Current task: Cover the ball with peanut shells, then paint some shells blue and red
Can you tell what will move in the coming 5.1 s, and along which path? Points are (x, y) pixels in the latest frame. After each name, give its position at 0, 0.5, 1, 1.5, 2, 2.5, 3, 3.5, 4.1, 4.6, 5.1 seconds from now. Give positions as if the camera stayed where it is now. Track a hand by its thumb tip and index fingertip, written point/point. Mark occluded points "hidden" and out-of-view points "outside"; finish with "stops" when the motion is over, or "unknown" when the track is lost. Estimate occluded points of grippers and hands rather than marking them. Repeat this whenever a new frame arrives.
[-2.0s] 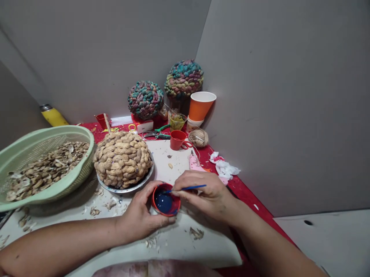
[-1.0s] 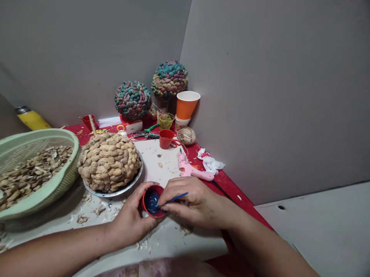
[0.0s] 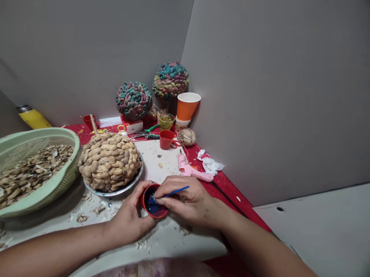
small red cup of blue paint: (154, 201) (154, 200) (152, 201) (151, 198) (151, 199) (151, 200) (144, 200) (113, 207) (119, 209) (119, 212) (119, 213)
blue paintbrush: (171, 193) (169, 194) (169, 187) (169, 185) (167, 188) (174, 186) (177, 176) (156, 180) (151, 168) (155, 174) (162, 172)
left hand: (162, 213)/(158, 188) (165, 212)/(159, 188) (161, 216)/(157, 189) (157, 213)/(155, 186) (161, 216)/(156, 188) (162, 213)/(156, 186) (155, 216)/(147, 188) (126, 224)/(120, 191) (126, 225)/(124, 197) (127, 226)/(126, 199) (128, 228)/(127, 200)
right hand: (159, 197)/(156, 199) (159, 197)/(156, 200) (160, 192)/(155, 195) (159, 189)/(160, 194) (155, 192)/(159, 197) (160, 190)/(161, 196) (168, 174)/(172, 181) (152, 172)/(155, 178) (143, 165)/(144, 172) (148, 172)/(145, 176) (153, 171)/(149, 170)

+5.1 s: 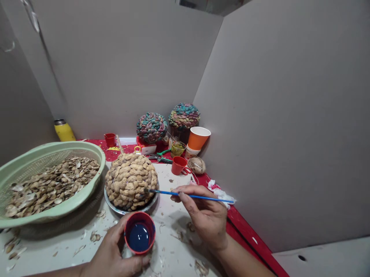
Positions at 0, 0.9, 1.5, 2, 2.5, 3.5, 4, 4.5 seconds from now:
small red cup of blue paint: (139, 234) (140, 233) (144, 239) (146, 240) (145, 238) (148, 243) stops
blue paintbrush: (190, 196) (190, 196) (174, 229) (171, 231) (178, 227) (166, 239) (166, 228) (173, 224)
left hand: (148, 253)/(147, 221) (148, 254)/(146, 222) (150, 254)/(150, 223) (150, 255)/(150, 221) (153, 257)/(151, 224) (155, 261)/(152, 225) (154, 259)/(151, 223) (153, 256)/(150, 222)
right hand: (180, 194)/(178, 192) (181, 195)/(180, 192) (166, 233)/(159, 233) (160, 237)/(152, 239) (168, 230)/(160, 232) (156, 242)/(152, 248) (156, 235)/(151, 236) (157, 230)/(154, 228)

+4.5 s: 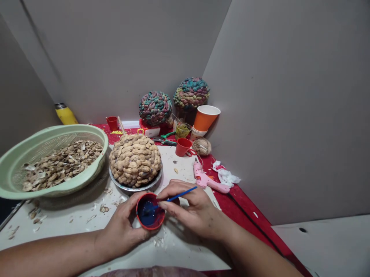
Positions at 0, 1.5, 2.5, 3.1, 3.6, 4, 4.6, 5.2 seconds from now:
small red cup of blue paint: (150, 212) (147, 208) (149, 212) (147, 209) (142, 204) stops
blue paintbrush: (175, 197) (172, 196) (164, 196) (176, 192) (178, 175) (178, 167) (183, 169) (190, 170)
left hand: (156, 224)/(153, 197) (153, 222)/(151, 196) (154, 226)/(156, 200) (154, 228)/(151, 199) (151, 219)/(143, 190) (151, 218)/(142, 188) (150, 220)/(142, 191) (150, 220)/(143, 191)
right hand: (159, 203)/(156, 200) (161, 197)/(160, 203) (158, 198)/(157, 203) (169, 191)/(169, 198) (183, 166)/(181, 172) (181, 161)/(180, 165) (181, 168)/(179, 168) (186, 169)/(183, 168)

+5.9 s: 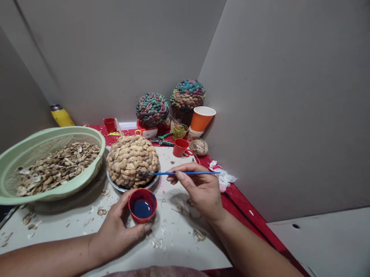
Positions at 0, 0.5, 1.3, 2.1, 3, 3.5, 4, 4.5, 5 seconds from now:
blue paintbrush: (180, 173) (179, 178) (191, 165) (182, 188) (177, 198) (178, 183) (180, 171) (184, 169) (176, 180)
left hand: (149, 222)/(142, 193) (150, 223)/(143, 194) (150, 223)/(143, 194) (150, 222)/(146, 195) (151, 222)/(147, 197) (147, 220)/(141, 193) (145, 219)/(136, 190) (146, 220)/(138, 191) (146, 222)/(141, 192)
right hand: (176, 172)/(173, 173) (175, 176)/(171, 175) (187, 162)/(187, 158) (176, 187)/(175, 191) (167, 199)/(168, 206) (175, 177)/(177, 185) (179, 169)/(176, 171) (183, 165)/(181, 170) (173, 179)/(170, 177)

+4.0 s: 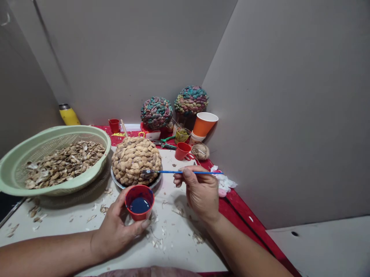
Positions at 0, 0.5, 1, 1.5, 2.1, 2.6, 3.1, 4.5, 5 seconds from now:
small red cup of blue paint: (139, 203) (141, 204) (143, 204) (144, 205) (145, 206) (145, 206) (148, 210) (142, 203) (144, 205)
blue paintbrush: (183, 172) (187, 170) (179, 180) (177, 184) (176, 185) (185, 185) (174, 201) (178, 178) (179, 183)
left hand: (147, 217)/(139, 188) (148, 218)/(141, 190) (148, 220)/(144, 191) (149, 221)/(145, 192) (149, 221)/(146, 193) (149, 221)/(145, 192) (152, 224)/(150, 197) (148, 218)/(142, 190) (149, 222)/(144, 192)
right hand: (182, 170)/(179, 172) (186, 167)/(184, 171) (176, 179)/(174, 177) (173, 184)/(169, 183) (171, 184)/(167, 184) (178, 184)/(176, 184) (168, 206)/(163, 209) (176, 179)/(172, 179) (172, 183)/(168, 182)

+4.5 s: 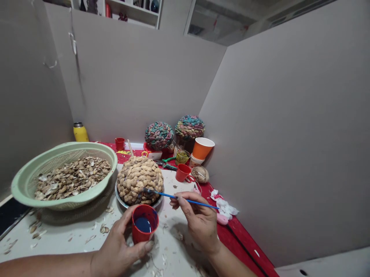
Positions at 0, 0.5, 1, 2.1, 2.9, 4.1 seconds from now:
small red cup of blue paint: (145, 223) (147, 225) (147, 226) (148, 227) (150, 230) (141, 220)
blue paintbrush: (181, 199) (182, 204) (185, 201) (187, 200) (176, 226) (185, 196)
left hand: (150, 240)/(146, 209) (151, 244)/(147, 212) (151, 244)/(148, 212) (151, 244)/(148, 213) (152, 244)/(151, 214) (147, 236)/(142, 205)
right hand: (179, 199)/(175, 199) (175, 202)/(171, 202) (181, 201)/(178, 198) (183, 201)/(181, 199) (170, 229)/(164, 228) (184, 197)/(181, 198)

